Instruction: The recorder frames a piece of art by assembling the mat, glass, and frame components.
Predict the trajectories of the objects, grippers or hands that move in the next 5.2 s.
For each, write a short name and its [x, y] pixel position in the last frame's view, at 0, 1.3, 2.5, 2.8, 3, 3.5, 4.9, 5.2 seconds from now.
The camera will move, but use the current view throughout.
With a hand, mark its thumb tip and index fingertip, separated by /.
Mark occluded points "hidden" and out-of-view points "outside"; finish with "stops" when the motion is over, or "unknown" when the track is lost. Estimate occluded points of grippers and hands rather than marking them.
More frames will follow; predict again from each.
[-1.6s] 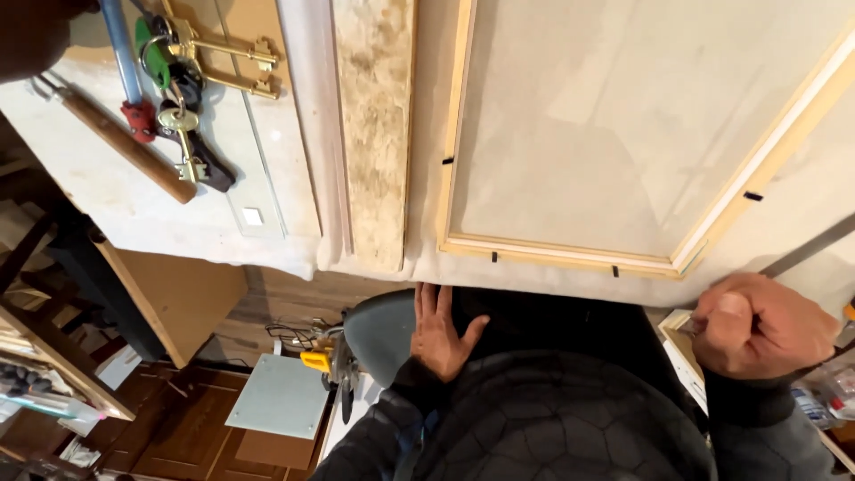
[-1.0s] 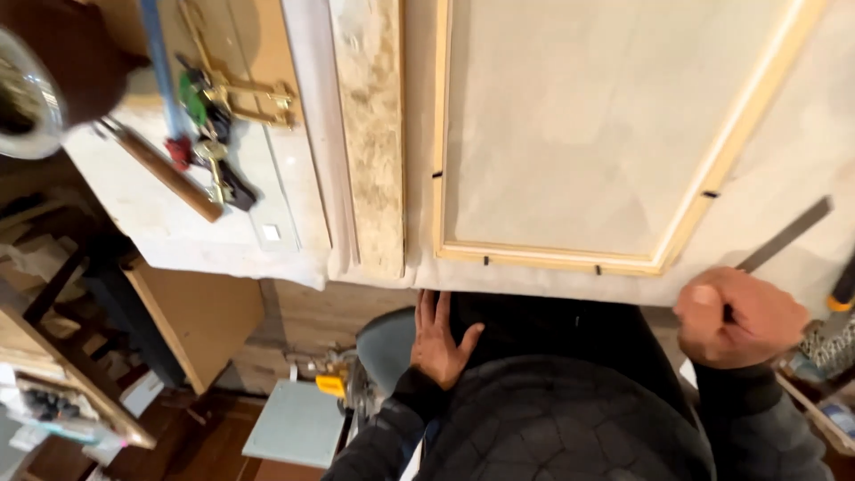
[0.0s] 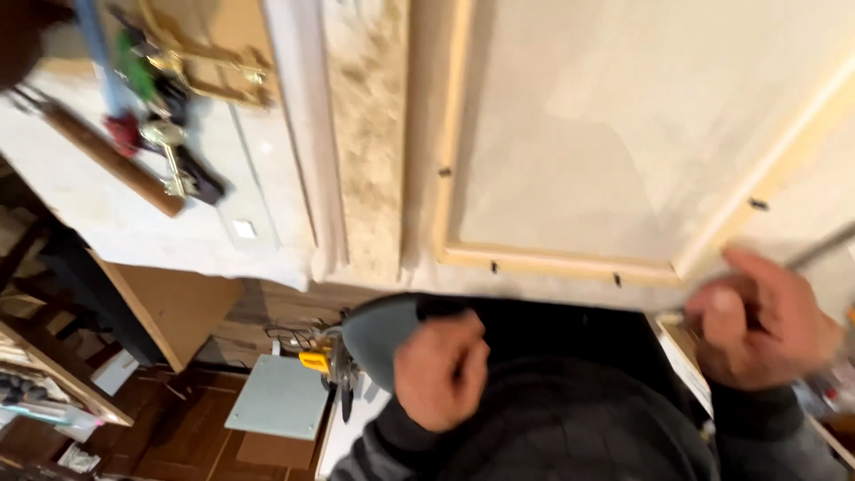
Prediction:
small wooden picture frame with glass: [621, 100] [830, 128] hidden hidden hidden outside outside outside
left hand: [495, 355]/[491, 331] outside/[413, 415] unknown
right hand: [721, 291]/[726, 273] [783, 476]/[799, 394] unknown

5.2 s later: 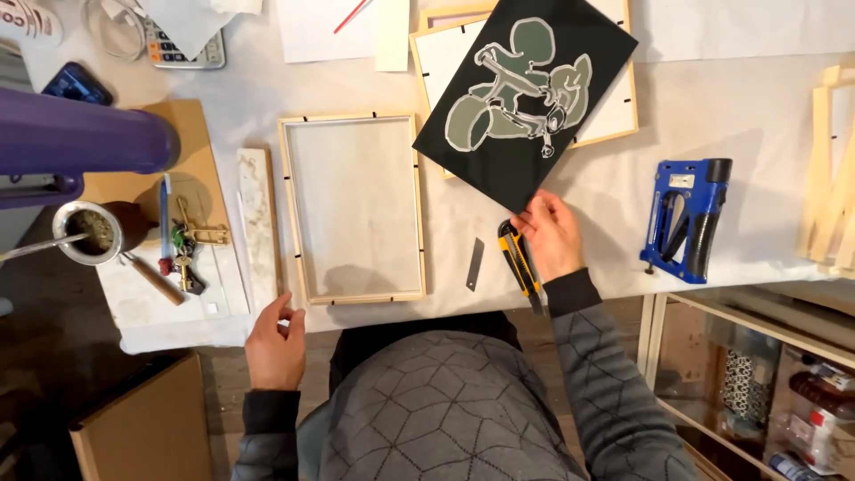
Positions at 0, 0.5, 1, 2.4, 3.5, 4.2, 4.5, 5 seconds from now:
black art print with white back: [525, 96] [511, 113] [337, 238] [502, 244] [447, 228] [423, 207] [392, 211] [415, 232]
flat brush with orange handle: [549, 246] [549, 246] [549, 246] outside outside [496, 463] [593, 338] [628, 326]
left hand: [300, 313]/[289, 294] [327, 265]/[327, 242] [252, 295]/[282, 270] [400, 302]/[423, 307] [347, 291]/[379, 271] [324, 274]/[351, 264] [300, 282]/[326, 281] [318, 277]/[344, 248]
right hand: [543, 198]/[530, 192] [537, 241]/[536, 221] [468, 343]/[457, 320] outside outside/[523, 471] [502, 463]/[499, 445] [589, 339]/[601, 326] [532, 284]/[518, 268]

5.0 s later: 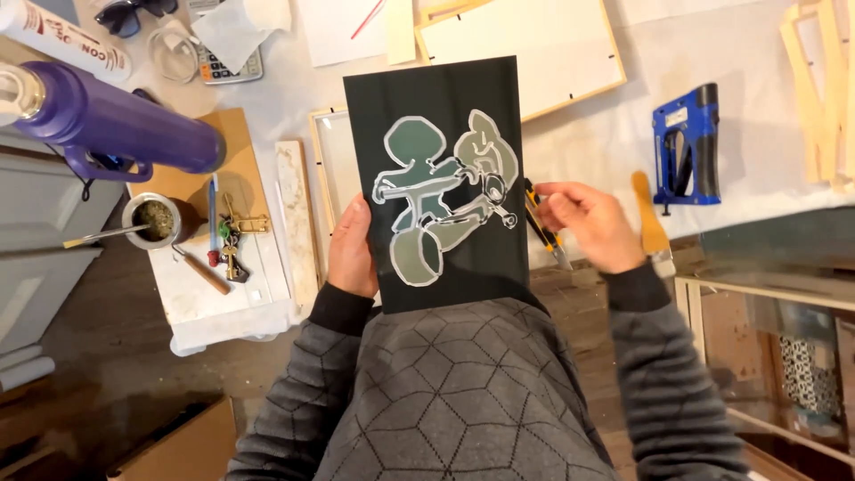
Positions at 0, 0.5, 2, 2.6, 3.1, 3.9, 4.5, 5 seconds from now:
black art print with white back: [441, 184] [461, 186] [437, 231] [431, 226] [392, 195] [389, 187] stops
left hand: [358, 203]/[380, 182] [381, 202]/[403, 186] [328, 234]/[335, 209] [326, 235]/[336, 209] [321, 212]/[318, 197] [327, 202]/[319, 185] [327, 198]/[318, 177] [352, 178]/[326, 128]
right hand: [554, 199]/[539, 192] [569, 187]/[572, 174] [497, 190]/[484, 181] [482, 210]/[480, 187] [430, 193]/[430, 166] [425, 184]/[422, 156] [418, 183]/[417, 151] [402, 174]/[401, 112]

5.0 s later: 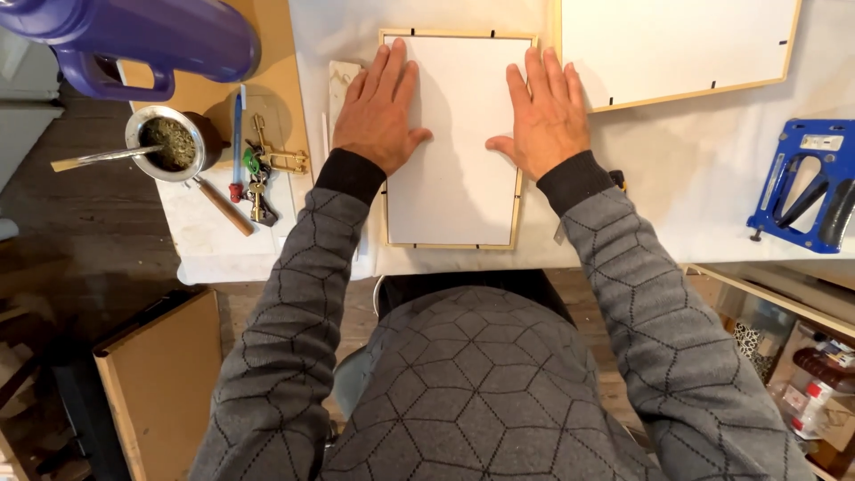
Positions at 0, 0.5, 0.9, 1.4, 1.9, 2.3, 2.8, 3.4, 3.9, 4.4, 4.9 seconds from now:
left hand: [426, 136]/[408, 62] [399, 153]/[367, 113] [396, 145]/[379, 105] [392, 146]/[387, 104] [387, 140]/[385, 103] [395, 148]/[383, 109] [396, 187]/[374, 150] [394, 227]/[382, 202] [397, 228]/[391, 201] [412, 257]/[386, 201] [417, 247]/[389, 203]
right hand: [490, 146]/[515, 66] [497, 158]/[535, 118] [495, 154]/[533, 103] [493, 156]/[530, 102] [491, 159]/[499, 113] [494, 161]/[519, 103] [506, 192]/[535, 153] [509, 225]/[520, 209] [508, 226]/[501, 210] [476, 255]/[503, 208] [476, 250]/[507, 205]

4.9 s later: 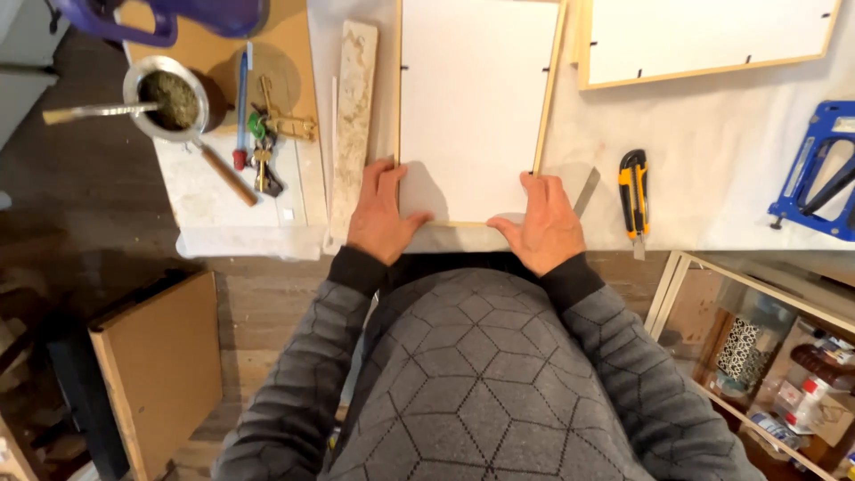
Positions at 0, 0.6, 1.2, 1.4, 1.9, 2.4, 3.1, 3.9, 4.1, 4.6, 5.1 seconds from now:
left hand: [428, 216]/[400, 168] [426, 202]/[393, 155] [425, 32]/outside [421, 41]/[420, 1] [417, 48]/[417, 14] [426, 48]/[418, 3] [422, 91]/[405, 41] [432, 165]/[432, 127] [429, 168]/[434, 127] [427, 165]/[432, 121] [394, 4]/outside
right hand: [491, 220]/[526, 173] [493, 204]/[536, 162] [495, 46]/outside [493, 50]/outside [498, 50]/[502, 10] [496, 56]/[504, 3] [514, 126]/[529, 91] [512, 32]/[534, 32] [508, 15]/[523, 18] [544, 94]/[561, 97] [577, 298]/[587, 302]

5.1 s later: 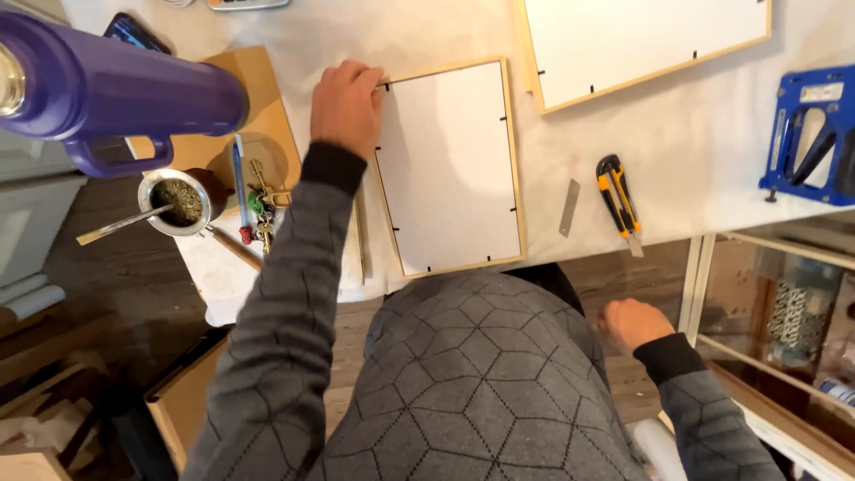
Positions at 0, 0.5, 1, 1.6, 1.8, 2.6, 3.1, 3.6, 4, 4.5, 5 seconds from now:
worn wooden block: [361, 240] [361, 240] [361, 240] [343, 87] [407, 31] [386, 54] [383, 54] [381, 50] stops
blue staple gun: [812, 136] [812, 136] [812, 136] [795, 157] [758, 158] [477, 125] [470, 107] [465, 98] [465, 98] [464, 99] [555, 126]
left hand: [379, 97]/[381, 75] [383, 90]/[378, 87] [356, 166]/[316, 135] [353, 176]/[293, 124] [360, 100]/[354, 65] [447, 77]/[458, 47] [448, 78]/[456, 50] [445, 67]/[452, 48] [442, 66]/[452, 49] [441, 67]/[451, 53] [444, 67]/[445, 55]
right hand: [597, 324]/[609, 326] [593, 306]/[603, 307] [816, 169]/[825, 161] [806, 154]/[791, 161] [750, 171]/[740, 177] [470, 162]/[489, 156] [467, 143]/[484, 140] [465, 136]/[483, 132] [465, 135]/[482, 129] [465, 135]/[478, 129] [562, 168]/[557, 156]

